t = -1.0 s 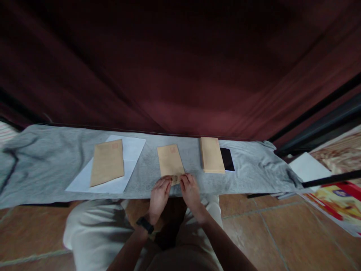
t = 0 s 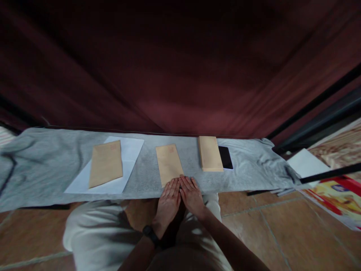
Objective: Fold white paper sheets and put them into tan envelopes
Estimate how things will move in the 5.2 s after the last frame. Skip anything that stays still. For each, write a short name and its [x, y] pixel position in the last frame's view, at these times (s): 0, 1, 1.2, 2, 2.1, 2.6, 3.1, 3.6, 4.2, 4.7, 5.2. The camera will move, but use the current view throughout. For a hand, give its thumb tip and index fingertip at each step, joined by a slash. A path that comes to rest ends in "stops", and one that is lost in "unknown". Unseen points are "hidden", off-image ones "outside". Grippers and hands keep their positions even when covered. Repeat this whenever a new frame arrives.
left hand: [178, 194]/[180, 183] [168, 197]/[171, 184] [170, 197]/[172, 184] [171, 197]/[171, 183] [171, 197]/[171, 184] [170, 198]/[171, 186] [170, 173]/[169, 163] [169, 181]/[170, 170] [167, 179]/[163, 170] [171, 174]/[171, 164] [169, 176]/[170, 167]
right hand: [182, 190]/[178, 179] [171, 173]/[167, 165] [171, 164]/[168, 156] [165, 170]/[159, 164] [166, 176]/[159, 169] [169, 190]/[163, 177] [176, 195]/[172, 182] [174, 195]/[172, 182] [173, 192]/[171, 180] [177, 171]/[173, 175] [182, 184]/[177, 178]

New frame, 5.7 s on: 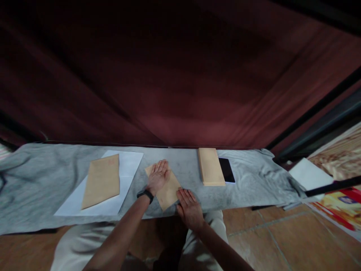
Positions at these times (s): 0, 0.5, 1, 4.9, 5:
tan envelope: [164, 184] [163, 183] [164, 184] [213, 164] [213, 164]
left hand: [168, 172]/[168, 163] [177, 186]/[177, 175] [179, 207]/[182, 192] [179, 198]/[178, 198] unknown
right hand: [178, 207]/[177, 193] [180, 205]/[181, 190] [181, 205]/[180, 191] [222, 175]/[225, 179] [222, 175]/[225, 179]

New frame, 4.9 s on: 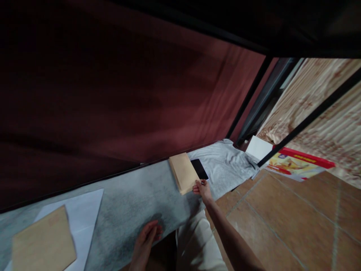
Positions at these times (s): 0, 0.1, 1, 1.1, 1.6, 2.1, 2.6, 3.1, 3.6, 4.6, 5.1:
tan envelope: [44, 242] [44, 242] [44, 242] [44, 242] [41, 253] [36, 256] [138, 205] [133, 204] [122, 213] outside [30, 264]
white paper sheet: [61, 236] [61, 236] [61, 236] [61, 236] [61, 236] [61, 236] [61, 236] [61, 236] [61, 236] [130, 217] [137, 214]
right hand: [195, 179]/[199, 182] [195, 179]/[199, 182] [191, 189]/[192, 181] [186, 195]/[184, 187] [176, 213]/[167, 204] [176, 213]/[167, 204] [175, 207]/[169, 201] [152, 218]/[146, 209] [153, 221]/[149, 209] [149, 215]/[149, 216] [161, 208]/[158, 201]

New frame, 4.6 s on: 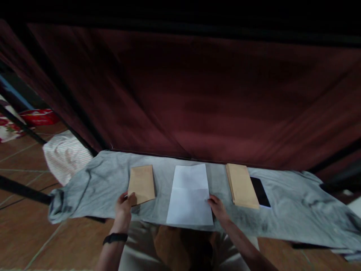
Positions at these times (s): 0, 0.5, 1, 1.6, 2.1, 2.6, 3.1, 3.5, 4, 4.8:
white paper sheet: [190, 192] [195, 194] [196, 190] [194, 193] [195, 192] [198, 191] [197, 191] [199, 198] [201, 197] [200, 187]
left hand: [135, 193]/[131, 192] [175, 194]/[174, 184] [198, 188]/[200, 178] [193, 175]/[191, 167] [186, 185]/[184, 175] [186, 207]/[184, 192] [180, 219]/[190, 209] [177, 227]/[193, 218] [181, 221]/[184, 217] [184, 193]/[183, 199]
right hand: [206, 200]/[204, 201] [214, 201]/[211, 194] [203, 186]/[201, 178] [197, 179]/[198, 171] [202, 177]/[204, 169] [208, 212]/[208, 198] [211, 227]/[209, 208] [222, 224]/[211, 215] [218, 218]/[211, 214] [217, 196]/[217, 200]

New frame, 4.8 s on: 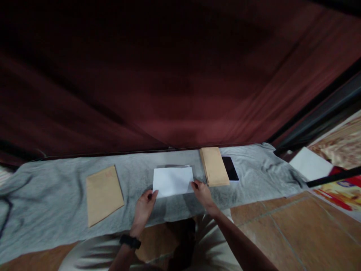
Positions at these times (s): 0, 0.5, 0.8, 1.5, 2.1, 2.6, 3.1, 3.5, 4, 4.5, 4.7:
right hand: [192, 184]/[192, 187] [191, 181]/[193, 183] [192, 181]/[193, 181] [173, 186]/[173, 176] [177, 182]/[177, 172] [172, 175]/[173, 167] [180, 176]/[182, 167] [186, 177]/[188, 168] stops

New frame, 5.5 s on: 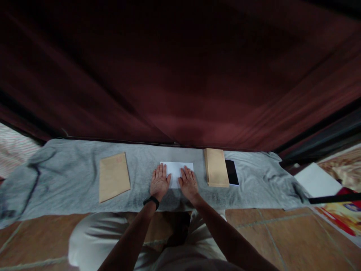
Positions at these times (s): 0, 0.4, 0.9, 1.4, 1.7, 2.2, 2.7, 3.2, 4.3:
white paper sheet: [177, 175] [176, 175] [176, 175] [176, 176] [177, 174] [186, 164] [177, 178] stops
left hand: [169, 175]/[165, 166] [169, 176]/[164, 166] [165, 180]/[161, 170] [165, 180]/[162, 175] [170, 176]/[167, 175] [170, 173]/[169, 172] [164, 181]/[163, 171] [163, 181]/[158, 170] [173, 183]/[171, 172]
right hand: [180, 179]/[181, 170] [186, 181]/[188, 171] [190, 182]/[192, 173] [191, 183]/[192, 173] [188, 185]/[190, 174] [195, 169]/[188, 164] [187, 188]/[182, 192] [177, 181]/[176, 172] [180, 181]/[178, 172]

